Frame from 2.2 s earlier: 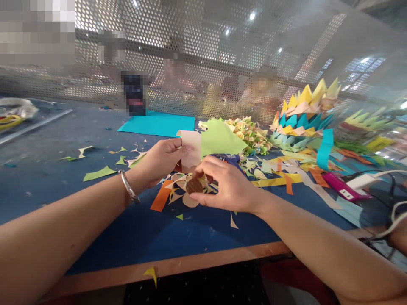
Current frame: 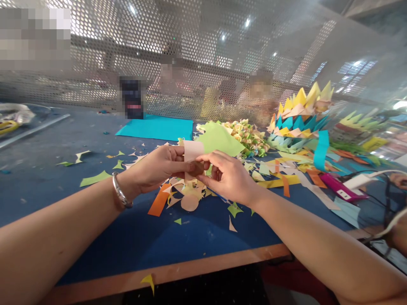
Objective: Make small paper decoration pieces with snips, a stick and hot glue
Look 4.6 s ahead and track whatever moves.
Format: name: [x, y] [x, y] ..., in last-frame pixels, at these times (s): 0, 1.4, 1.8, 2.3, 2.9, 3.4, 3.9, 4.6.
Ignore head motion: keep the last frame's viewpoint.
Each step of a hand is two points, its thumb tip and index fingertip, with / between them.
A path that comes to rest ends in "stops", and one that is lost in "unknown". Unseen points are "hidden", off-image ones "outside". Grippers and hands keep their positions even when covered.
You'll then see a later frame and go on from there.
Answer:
pale pink paper strip: [193, 154] [193, 149] [199, 138] [205, 118] [200, 138] [179, 128] [187, 135] [196, 143]
small brown round template: hidden hidden [198, 162] [199, 162] [199, 158] [182, 142] [193, 148] [200, 152]
dark red-handled snips: hidden [220, 187] [220, 187] [220, 187] [220, 187] [221, 181] [221, 166] [207, 173]
left hand: [203, 166]/[207, 167] [206, 168]/[204, 157] [205, 166]/[197, 127] [207, 165]/[189, 110] [203, 159]/[200, 161] [187, 143]/[181, 149] [194, 150]/[194, 155] [205, 152]/[206, 158]
right hand: [199, 177]/[196, 165] [200, 172]/[197, 162] [202, 163]/[208, 149] [204, 159]/[210, 165] [206, 158]/[211, 162] [223, 189]/[227, 190] [223, 166]/[231, 168] [207, 159]/[209, 158]

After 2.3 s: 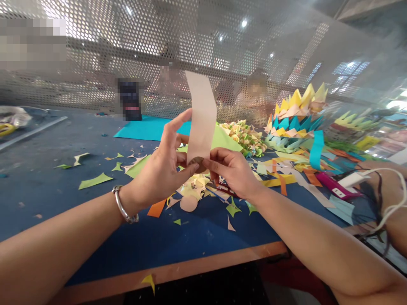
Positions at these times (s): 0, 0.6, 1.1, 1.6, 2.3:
pale pink paper strip: [203, 121] [198, 140] [178, 131] [185, 137] [194, 145]
small brown round template: [197, 164] [198, 159] [180, 144] [192, 150] [198, 153]
dark red-handled snips: [220, 186] [220, 186] [219, 182] [219, 168] [206, 175]
left hand: [205, 166]/[186, 113] [201, 161]/[199, 162] [185, 145]/[179, 151] [193, 151]/[192, 157] [203, 154]/[204, 159]
right hand: [202, 161]/[208, 166] [204, 160]/[209, 164] [221, 190]/[225, 190] [221, 167]/[229, 169] [205, 161]/[207, 160]

